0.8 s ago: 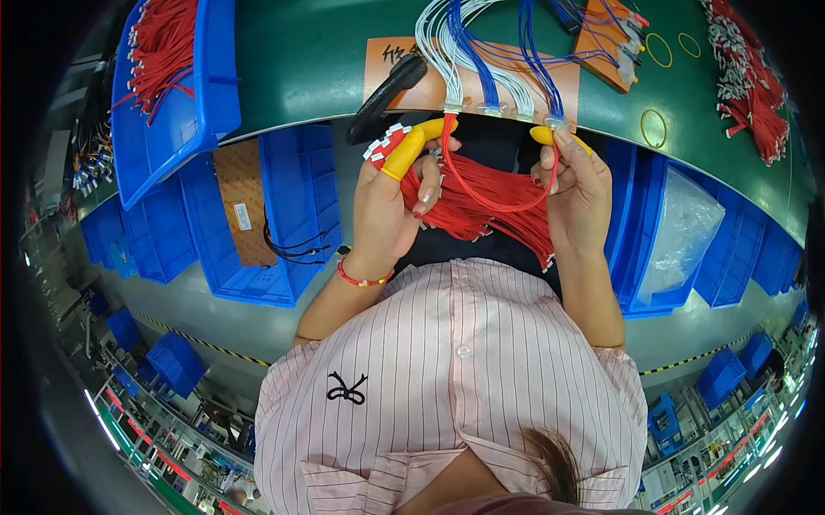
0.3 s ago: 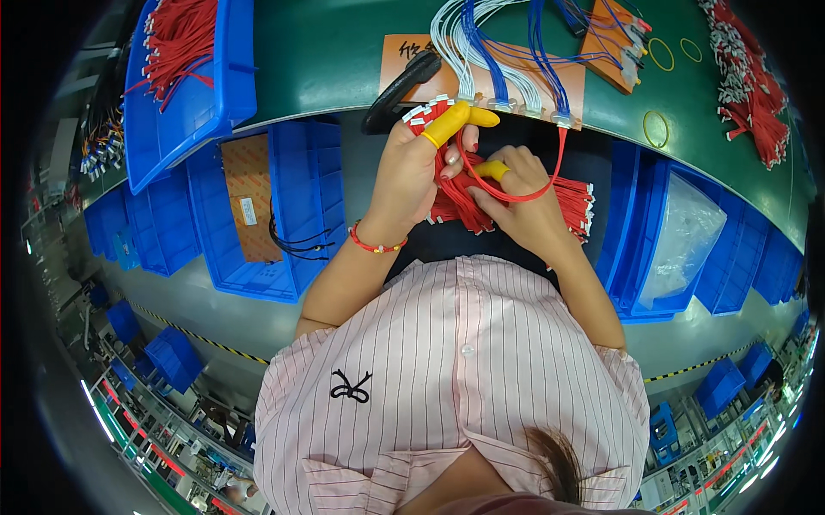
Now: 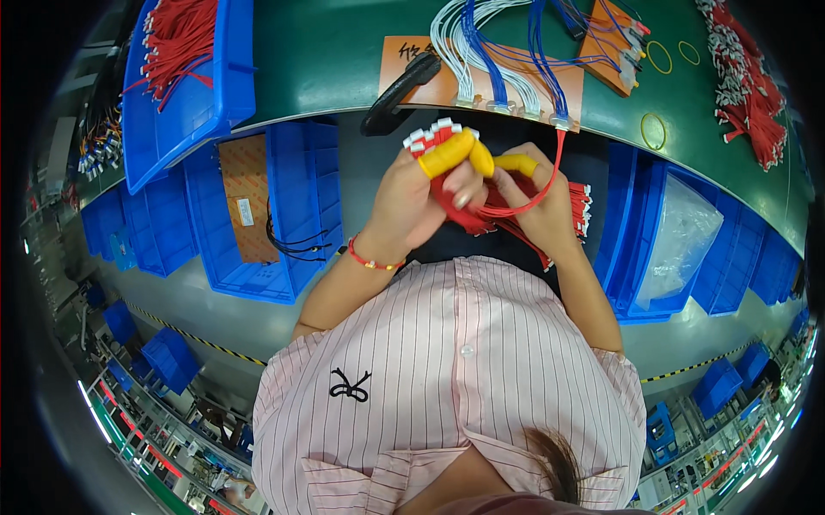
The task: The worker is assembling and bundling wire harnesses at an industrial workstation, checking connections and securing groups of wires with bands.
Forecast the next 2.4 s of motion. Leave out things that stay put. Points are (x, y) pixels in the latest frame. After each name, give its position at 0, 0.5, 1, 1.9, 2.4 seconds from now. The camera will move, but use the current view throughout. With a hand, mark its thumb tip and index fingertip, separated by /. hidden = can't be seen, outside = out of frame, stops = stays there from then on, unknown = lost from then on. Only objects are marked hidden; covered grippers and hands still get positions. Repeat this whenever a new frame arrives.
left hand: (453, 136)/(470, 156) (470, 168)/(496, 151) (453, 128)/(471, 139) (452, 125)/(473, 135) (436, 117)/(464, 113)
right hand: (494, 176)/(495, 165) (505, 178)/(511, 168) (565, 194)/(561, 182) (564, 141)/(544, 141) (571, 138)/(545, 138)

